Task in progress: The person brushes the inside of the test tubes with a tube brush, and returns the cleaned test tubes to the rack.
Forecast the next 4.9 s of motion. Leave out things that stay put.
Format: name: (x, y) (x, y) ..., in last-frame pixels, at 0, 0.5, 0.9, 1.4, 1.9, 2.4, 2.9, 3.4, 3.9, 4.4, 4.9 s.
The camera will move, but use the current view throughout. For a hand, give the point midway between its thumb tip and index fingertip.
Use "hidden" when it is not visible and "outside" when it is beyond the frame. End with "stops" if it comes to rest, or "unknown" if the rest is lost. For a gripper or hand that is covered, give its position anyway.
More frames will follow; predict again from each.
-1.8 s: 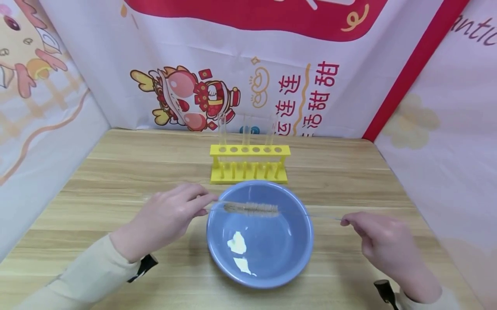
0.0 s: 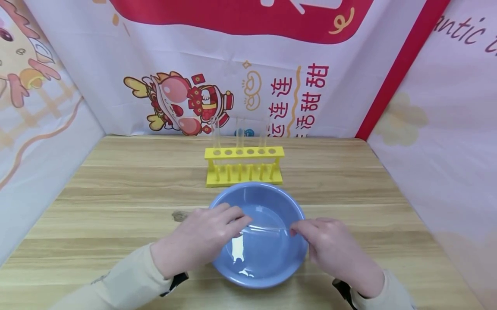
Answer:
clear glass test tube: (227, 224) (223, 224) (224, 228) (218, 223) (206, 214) (198, 212) (197, 211) (195, 208) (198, 216) (201, 218) (206, 221)
wire-handled tube brush: (242, 226) (238, 224) (240, 231) (249, 226) (262, 224) (270, 225) (274, 225) (274, 218) (278, 225) (270, 227) (254, 228)
left hand: (242, 230) (238, 227) (236, 234) (230, 228) (217, 217) (211, 215) (210, 213) (208, 212) (213, 217) (215, 218) (223, 220)
right hand: (299, 232) (291, 220) (295, 226) (294, 229) (302, 233) (316, 237) (322, 238) (326, 231) (336, 235) (326, 238) (306, 242)

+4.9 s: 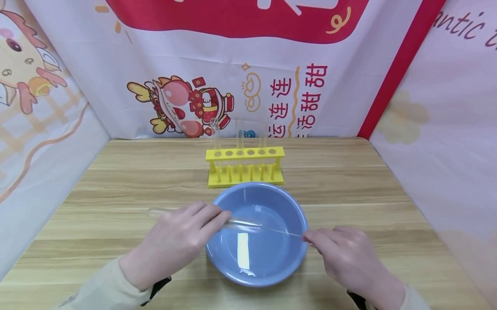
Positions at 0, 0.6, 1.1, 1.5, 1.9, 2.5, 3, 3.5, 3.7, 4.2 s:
clear glass test tube: (205, 220) (219, 224) (218, 226) (220, 227) (216, 226) (209, 222) (204, 219) (200, 215) stops
wire-handled tube brush: (252, 226) (236, 227) (234, 226) (234, 228) (239, 227) (249, 225) (259, 224) (266, 225) (269, 225) (275, 225)
left hand: (222, 219) (231, 227) (232, 227) (231, 230) (228, 227) (221, 225) (217, 222) (212, 219) stops
right hand: (303, 240) (289, 238) (286, 227) (292, 224) (293, 223) (296, 227) (304, 230) (316, 234) (318, 236) (324, 237)

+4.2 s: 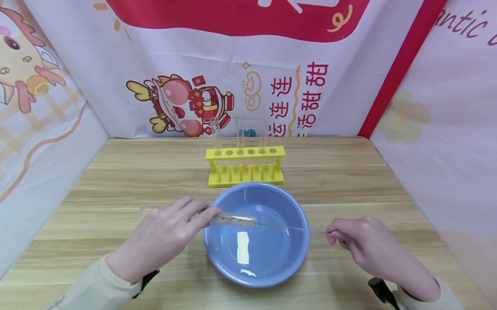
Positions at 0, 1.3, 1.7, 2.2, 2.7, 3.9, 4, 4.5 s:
clear glass test tube: (198, 215) (206, 229) (210, 227) (214, 225) (219, 223) (214, 232) (214, 231) (205, 224)
wire-handled tube brush: (276, 226) (268, 231) (255, 230) (243, 228) (234, 225) (232, 235) (232, 235) (245, 227)
left hand: (209, 218) (219, 225) (227, 226) (228, 226) (233, 223) (227, 235) (226, 235) (218, 226)
right hand: (325, 237) (324, 234) (308, 235) (300, 236) (292, 230) (291, 232) (292, 232) (296, 229)

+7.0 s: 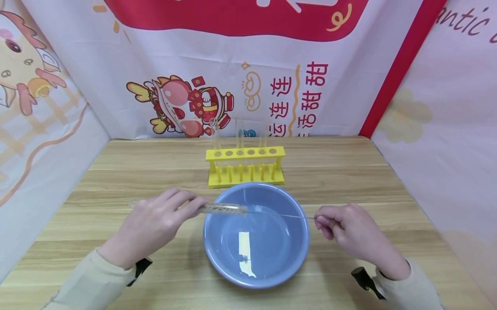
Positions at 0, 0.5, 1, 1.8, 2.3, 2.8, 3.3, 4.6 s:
clear glass test tube: (189, 207) (189, 206) (176, 199) (180, 188) (192, 183) (203, 181) (245, 142) (282, 119)
wire-handled tube brush: (264, 214) (266, 213) (286, 210) (314, 222) (320, 222) (319, 222) (317, 227) (316, 228)
left hand: (200, 208) (199, 208) (186, 201) (196, 194) (205, 195) (213, 190) (247, 142) (281, 123)
right hand: (316, 223) (318, 222) (335, 220) (361, 228) (369, 234) stops

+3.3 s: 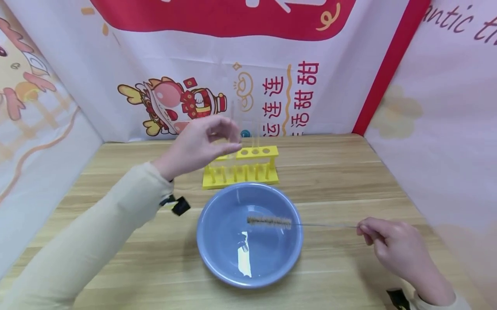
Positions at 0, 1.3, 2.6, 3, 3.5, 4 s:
clear glass test tube: (235, 143) (273, 119) (271, 141) stops
wire-handled tube brush: (310, 225) (310, 227) (307, 230) (307, 230) (296, 223) (274, 221)
left hand: (238, 142) (273, 123) (266, 135) (266, 133) (254, 109) (196, 127)
right hand: (360, 232) (362, 232) (358, 234) (358, 233) (345, 225) (320, 216)

